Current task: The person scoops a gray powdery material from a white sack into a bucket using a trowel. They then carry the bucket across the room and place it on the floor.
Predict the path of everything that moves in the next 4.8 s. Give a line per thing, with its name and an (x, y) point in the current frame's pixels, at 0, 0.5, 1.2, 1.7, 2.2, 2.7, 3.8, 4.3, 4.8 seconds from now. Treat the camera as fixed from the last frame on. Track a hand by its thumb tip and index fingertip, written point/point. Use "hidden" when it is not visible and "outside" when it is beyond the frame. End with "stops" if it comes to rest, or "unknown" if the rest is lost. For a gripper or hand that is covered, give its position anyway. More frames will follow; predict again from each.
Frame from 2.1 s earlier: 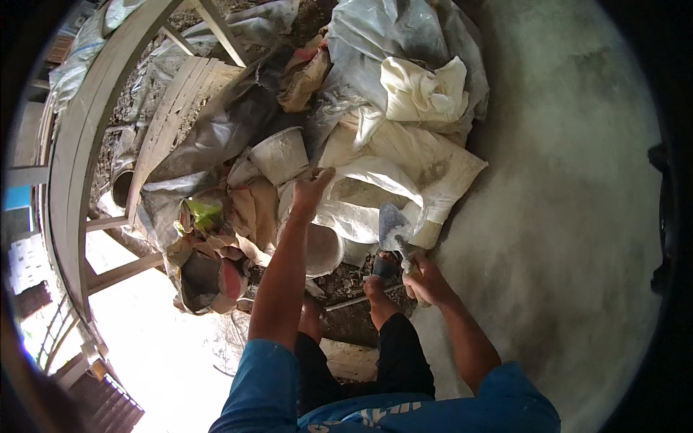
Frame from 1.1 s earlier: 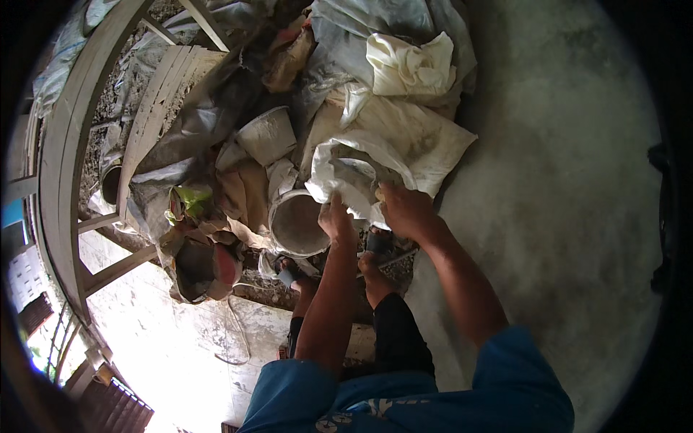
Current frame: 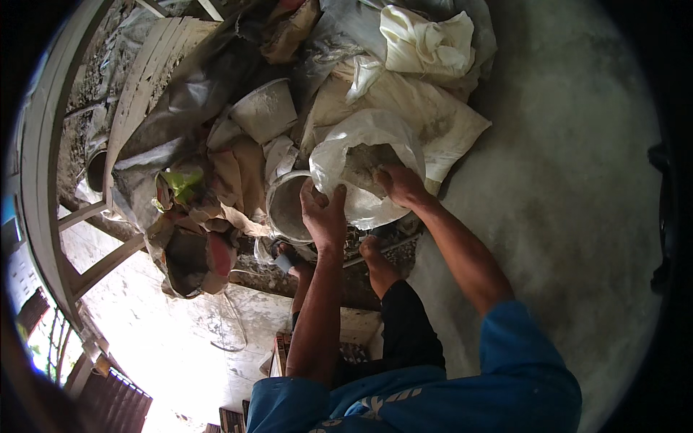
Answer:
metal trowel with wooden handle: (372, 171) (384, 173) (345, 237) (315, 214) (322, 248) (410, 151) (382, 178) (408, 170) (343, 227)
white woven sack of gray powder: (366, 168) (370, 168) (378, 168) (378, 168) (378, 168) (378, 168) (382, 165) (388, 162) (388, 162)
left hand: (341, 189)/(316, 181) (347, 191)/(312, 177) (273, 296)/(255, 287) (270, 329)/(256, 323) (275, 310)/(269, 302) (312, 201)/(320, 197) (319, 185)/(326, 180) (300, 265)/(287, 247) (264, 294)/(264, 285)
right hand: (375, 175)/(378, 172) (399, 189)/(400, 185) (371, 262)/(372, 244) (315, 219)/(318, 224) (342, 253)/(341, 261) (425, 178)/(427, 167) (399, 194)/(399, 181) (438, 200)/(441, 185) (376, 252)/(377, 234)

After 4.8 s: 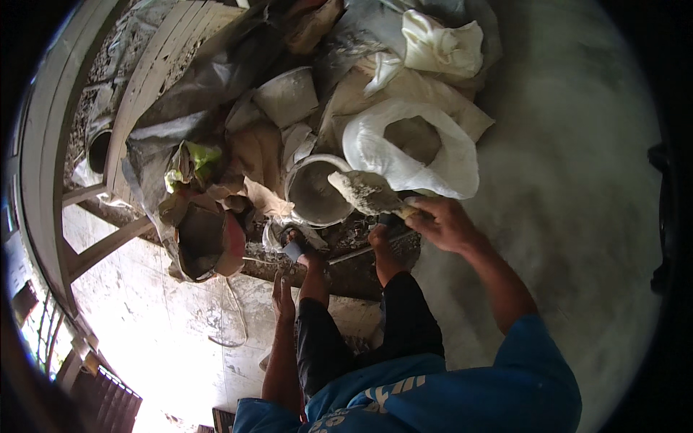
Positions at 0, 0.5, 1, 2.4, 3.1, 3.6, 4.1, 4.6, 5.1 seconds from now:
metal trowel with wooden handle: (379, 198) (331, 199) (391, 212) (397, 162) (438, 148) (347, 208) (333, 209) (447, 149) (416, 158)
left hand: (280, 277)/(277, 270) (273, 311)/(270, 306) (288, 283)/(288, 276) (344, 170)/(348, 172) (326, 268)/(315, 255) (294, 291)/(287, 281) (285, 307)/(280, 301) (336, 229)/(339, 227) (348, 166)/(354, 166)
right hand: (411, 221)/(410, 206) (335, 200)/(338, 208) (437, 234)/(426, 235) (413, 173)/(411, 167) (475, 175)/(474, 164) (370, 221)/(376, 220) (342, 206)/(340, 215) (477, 187)/(475, 166) (409, 157)/(409, 154)

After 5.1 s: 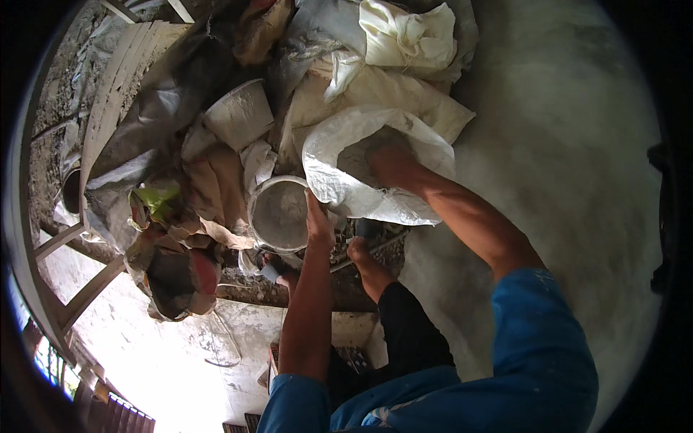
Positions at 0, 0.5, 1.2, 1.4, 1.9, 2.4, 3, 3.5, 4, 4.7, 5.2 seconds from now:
metal trowel with wooden handle: (382, 174) (361, 179) (398, 171) (405, 174) (313, 241) (297, 230) (417, 181) (384, 180) (366, 180) (395, 170) (337, 235)
left hand: (308, 189)/(318, 184) (313, 186)/(325, 186) (299, 282)/(297, 271) (295, 306)/(284, 293) (304, 334)/(288, 323) (306, 341)/(290, 331) (298, 310)/(291, 297) (307, 195)/(315, 190) (308, 185)/(324, 182) (303, 283)/(297, 270) (301, 324)/(286, 311)
right hand: (378, 169)/(378, 165) (371, 185)/(372, 182) (436, 185)/(438, 182) (452, 194)/(456, 190) (341, 255)/(348, 244) (304, 225)/(303, 232) (457, 237)/(455, 205) (376, 162)/(377, 161) (365, 186)/(363, 182) (433, 183)/(435, 180) (381, 250)/(382, 233)

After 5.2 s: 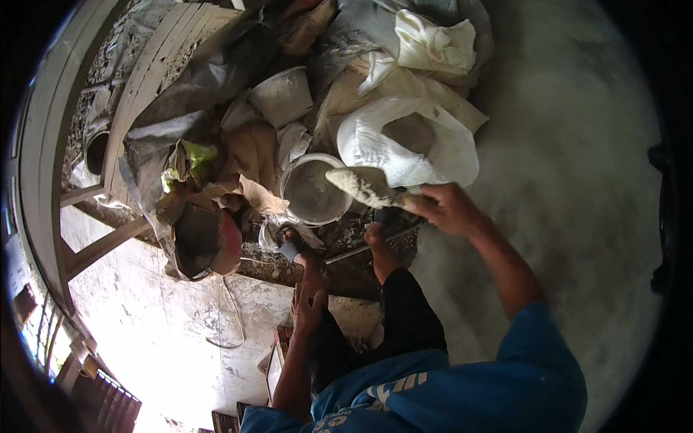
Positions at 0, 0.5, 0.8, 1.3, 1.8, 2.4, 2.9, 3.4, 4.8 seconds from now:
metal trowel with wooden handle: (374, 193) (325, 196) (346, 219) (443, 139) (415, 157) (419, 154) (423, 151) (424, 160) (444, 151)
left hand: (320, 293)/(305, 282) (325, 310)/(307, 299) (321, 300)/(309, 289) (335, 263)/(328, 256) (355, 181)/(362, 185) (356, 172)/(372, 171) (343, 226)/(334, 220) (327, 284)/(313, 274) (326, 282)/(322, 280)
right hand: (412, 206)/(411, 195) (333, 202)/(336, 208) (356, 210)/(357, 221) (460, 167)/(463, 153) (425, 158)/(426, 156) (415, 186)/(414, 182) (442, 163)/(442, 167) (460, 181)/(456, 173) (474, 190)/(475, 179)

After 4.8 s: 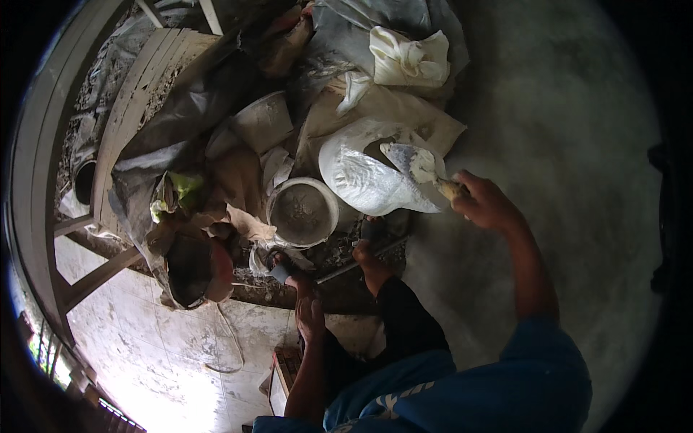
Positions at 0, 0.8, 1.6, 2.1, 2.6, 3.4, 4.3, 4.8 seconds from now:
metal trowel with wooden handle: (422, 168) hidden (391, 171) (414, 166) (337, 226) (308, 230) hidden hidden
left hand: (318, 302)/(314, 300) (320, 182)/(330, 181) (332, 234)/(322, 229) (321, 302)/(307, 290) (326, 320)/(305, 313) (317, 326)/(301, 321) (326, 310)/(313, 309) (329, 300)/(313, 300)
right hand: (454, 203)/(455, 191) (371, 166)/(368, 155) (409, 183)/(408, 176) (447, 186)/(452, 178) (360, 236)/(365, 226) (321, 226)/(320, 234) (401, 165)/(400, 165) (381, 148)/(382, 147)

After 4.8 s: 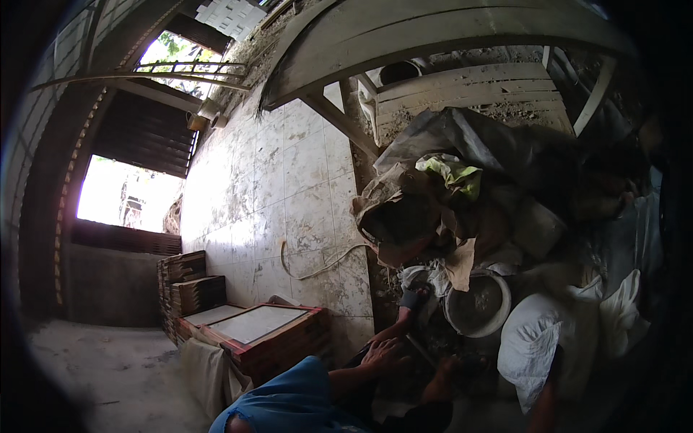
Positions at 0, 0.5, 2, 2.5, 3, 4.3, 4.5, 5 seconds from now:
metal trowel with wooden handle: hidden hidden (488, 349) (474, 311) (500, 377) (546, 368) (539, 368) (550, 387)
left hand: (406, 358)/(399, 341) (404, 357)/(403, 344) (388, 354)/(385, 334) (382, 352)/(378, 334) (389, 353)/(385, 335) (395, 369)/(393, 353) (396, 358)/(391, 348) (551, 340)/(538, 321)
right hand: (548, 342)/(549, 342) (539, 353)/(538, 350) (485, 378)/(487, 376) (475, 318)/(468, 321) (500, 408)/(494, 402) (540, 388)/(542, 387) (532, 389)/(532, 389) (535, 403)/(541, 401)

